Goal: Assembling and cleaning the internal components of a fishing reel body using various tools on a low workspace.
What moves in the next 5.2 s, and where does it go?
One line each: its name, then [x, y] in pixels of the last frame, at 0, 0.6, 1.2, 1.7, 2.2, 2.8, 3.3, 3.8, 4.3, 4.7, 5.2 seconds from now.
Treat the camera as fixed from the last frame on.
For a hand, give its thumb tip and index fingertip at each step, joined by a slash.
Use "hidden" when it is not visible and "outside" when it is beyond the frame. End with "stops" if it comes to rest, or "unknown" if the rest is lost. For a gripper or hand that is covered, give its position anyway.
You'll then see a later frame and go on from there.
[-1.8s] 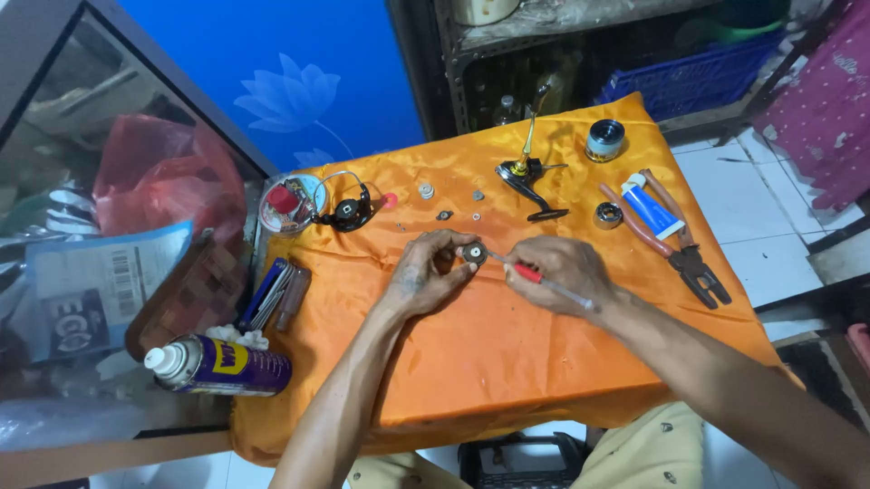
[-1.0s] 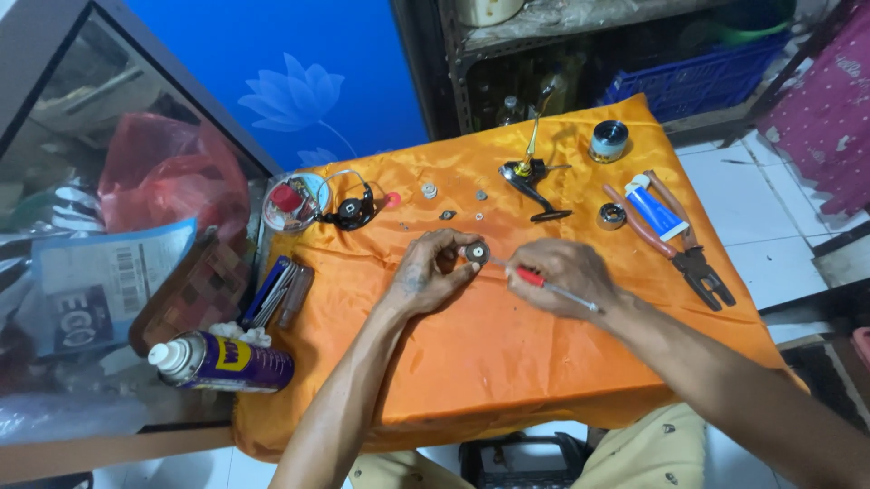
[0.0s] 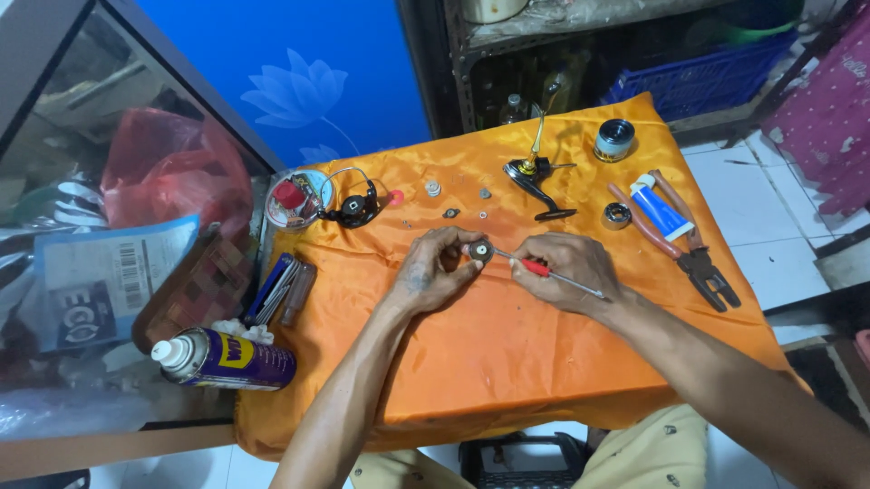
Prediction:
red-grip double-ended screwdriver: [540, 269] [534, 279] [543, 268] [559, 257] [554, 266] [542, 273] [537, 272] [535, 277] [535, 273] [536, 272] [530, 283]
right hand: [520, 265]/[529, 266] [516, 271]/[523, 271] [521, 268]/[529, 266] [526, 257]/[535, 263] [523, 269]/[530, 271] [516, 272]/[527, 272] [514, 271]/[522, 271] [514, 274]/[523, 274] [514, 269]/[521, 272] [514, 271]/[519, 270] [508, 281]/[515, 282]

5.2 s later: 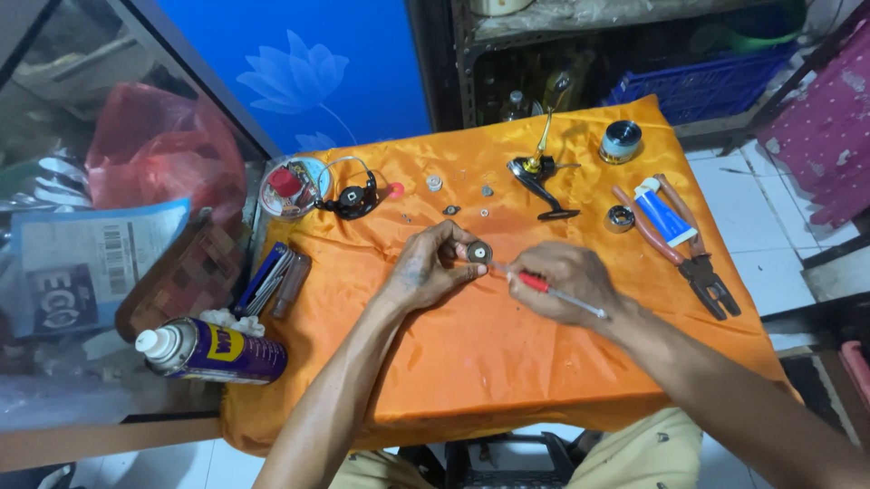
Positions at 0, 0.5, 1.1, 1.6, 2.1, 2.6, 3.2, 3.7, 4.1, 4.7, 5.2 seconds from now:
round metal reel gear: [478, 253] [480, 254] [480, 253] [484, 257] [483, 256] [481, 253] [479, 254] [475, 247] [464, 238] [498, 235] [512, 257]
red-grip double-ended screwdriver: [537, 284] [542, 274] [540, 273] [536, 281] [543, 275] [533, 278] [537, 280] [547, 274] [550, 273] [588, 336] [611, 334]
left hand: [487, 278]/[476, 247] [486, 277]/[478, 247] [482, 274]/[479, 244] [483, 275]/[492, 240] [483, 276]/[490, 242] [477, 273]/[484, 240] [476, 272]/[484, 245] [473, 259]/[476, 245] [467, 253]/[468, 235] [496, 249]/[498, 232] [508, 269]/[508, 254]
right hand: [515, 281]/[522, 282] [518, 270]/[528, 273] [514, 269]/[524, 272] [508, 278]/[517, 279] [518, 270]/[526, 275] [509, 278]/[514, 279] [513, 279]/[517, 280] [518, 272]/[520, 272] [524, 264]/[517, 258] [567, 316]/[562, 316] [591, 329]/[580, 307]

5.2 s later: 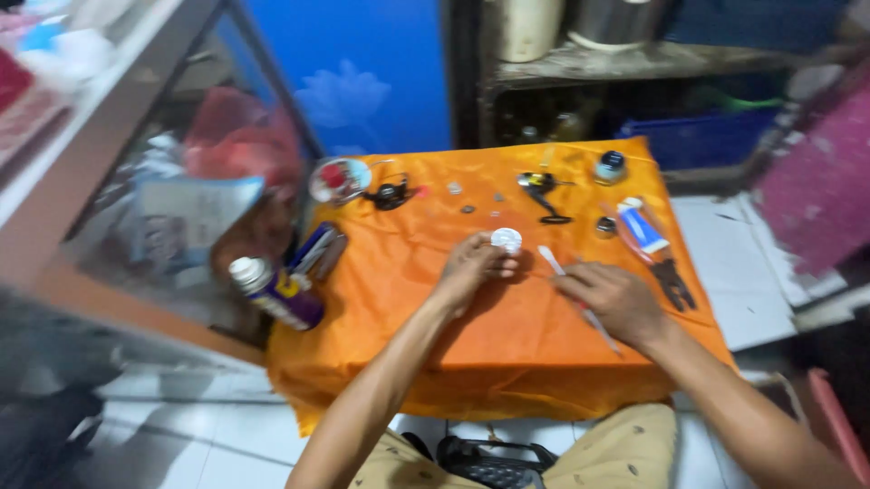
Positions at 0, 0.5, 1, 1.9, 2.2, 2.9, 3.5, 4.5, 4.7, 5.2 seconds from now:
round metal reel gear: [506, 242] [486, 252] [495, 245] [490, 243] [488, 243] [496, 266] [493, 266] [491, 274] [490, 258] [479, 269]
crumpled white tissue: [299, 281] hidden hidden [382, 209] [523, 225] [506, 258] [505, 264] [496, 268] [503, 266] [477, 281]
left hand: [502, 250]/[503, 240] [480, 262]/[485, 248] [478, 248]/[488, 238] [474, 250]/[479, 238] [472, 247]/[483, 238] [493, 276]/[497, 257] [493, 279]/[490, 261] [498, 289]/[487, 279] [483, 275]/[480, 266] [464, 276]/[470, 270]
right hand: [564, 297]/[557, 282] [575, 281]/[557, 266] [323, 284]/[304, 273] [408, 208]/[398, 185] [539, 238]/[532, 219] [520, 271]/[509, 262] [503, 257]/[504, 252] [492, 266]/[491, 255] [509, 255]/[504, 246] [484, 302]/[480, 294]

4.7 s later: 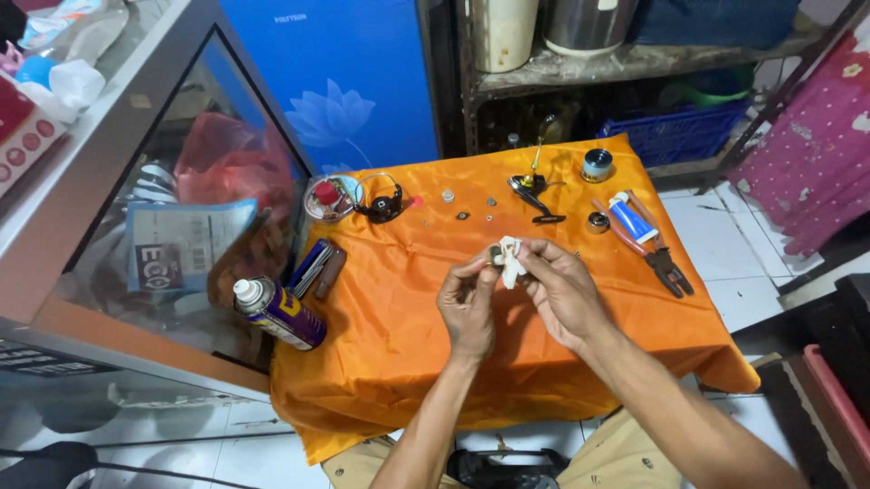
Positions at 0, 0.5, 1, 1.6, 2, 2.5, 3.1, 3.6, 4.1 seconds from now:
round metal reel gear: [496, 255] [487, 267] [501, 265] [458, 253] [476, 251] [492, 259] [492, 256] [500, 269] [502, 278]
crumpled white tissue: [511, 261] [489, 276] [506, 277] [588, 246] [559, 274] [497, 259] [540, 253] [523, 270] [527, 278]
left hand: [492, 272]/[487, 264] [473, 274]/[478, 269] [493, 273]/[497, 267] [440, 257]/[448, 245] [457, 252]/[468, 240] [485, 262]/[493, 246] [475, 259]/[484, 238] [482, 264]/[497, 246] [485, 248]/[508, 280]
right hand: [516, 250]/[511, 242] [497, 297]/[492, 289] [506, 280]/[505, 267] [596, 237]/[598, 221] [556, 269]/[558, 253] [508, 273]/[496, 262] [541, 241]/[538, 227] [513, 270]/[506, 251] [514, 276]/[501, 257]

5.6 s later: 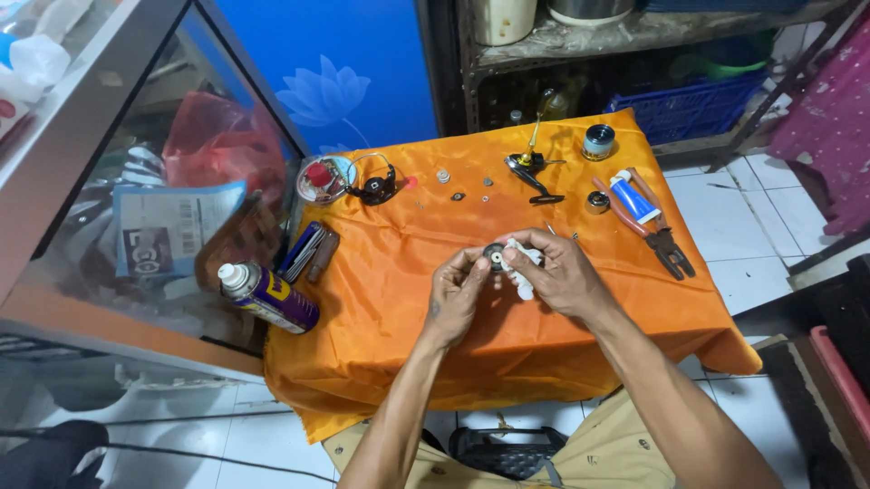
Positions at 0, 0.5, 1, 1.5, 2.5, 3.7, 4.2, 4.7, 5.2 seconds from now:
round metal reel gear: [495, 257] [492, 262] [482, 266] [489, 257] [491, 276] [499, 278] [497, 256] [505, 249] [500, 245]
left hand: [484, 260]/[496, 257] [471, 248]/[498, 266] [460, 234]/[485, 279] [485, 259]/[496, 271] [475, 244]/[485, 273] [482, 253]/[508, 278] [480, 248]/[504, 248] [496, 250]/[504, 239] [493, 252]/[491, 251]
right hand: [505, 256]/[498, 247] [502, 258]/[491, 248] [490, 261]/[475, 253] [500, 257]/[492, 252] [499, 270]/[487, 253] [503, 261]/[503, 251] [516, 245]/[499, 234] [512, 245]/[504, 227] [509, 250]/[507, 221]

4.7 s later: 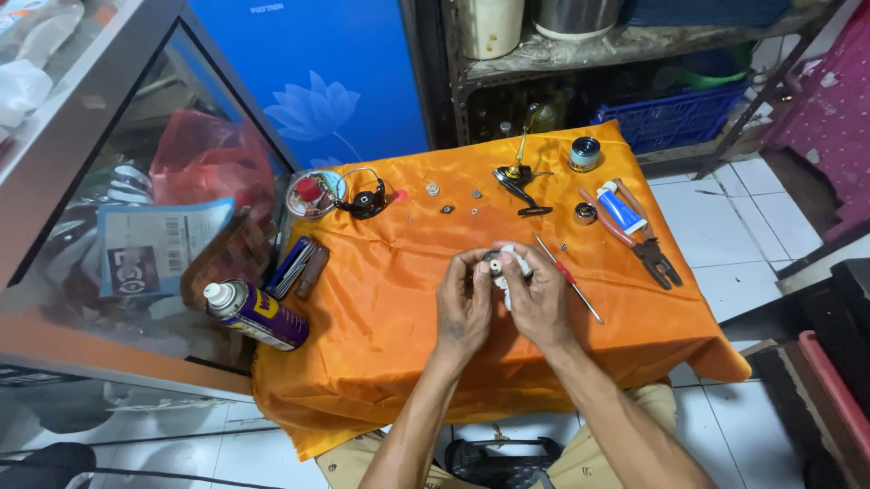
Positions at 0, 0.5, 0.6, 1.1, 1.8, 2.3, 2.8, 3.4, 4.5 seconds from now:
round metal reel gear: [495, 264] [491, 259] [492, 262] [484, 256] [476, 253] [474, 255] [479, 259] [492, 292] [450, 214]
crumpled white tissue: [510, 272] [510, 267] [515, 264] [521, 270] [490, 258] [513, 260] [504, 265] [509, 291] [536, 245]
left hand: [486, 265]/[494, 254] [484, 266]/[482, 265] [488, 272]/[483, 274] [483, 267]/[480, 264] [483, 259]/[488, 271] [483, 263]/[492, 261] [482, 271]/[495, 277] [483, 276]/[495, 310] [435, 204]/[464, 200]
right hand: [502, 259]/[494, 242] [500, 264]/[497, 235] [501, 260]/[491, 240] [516, 258]/[508, 235] [494, 270]/[484, 237] [516, 255]/[508, 226] [498, 273]/[481, 245] [512, 296]/[501, 270] [530, 249]/[525, 232]

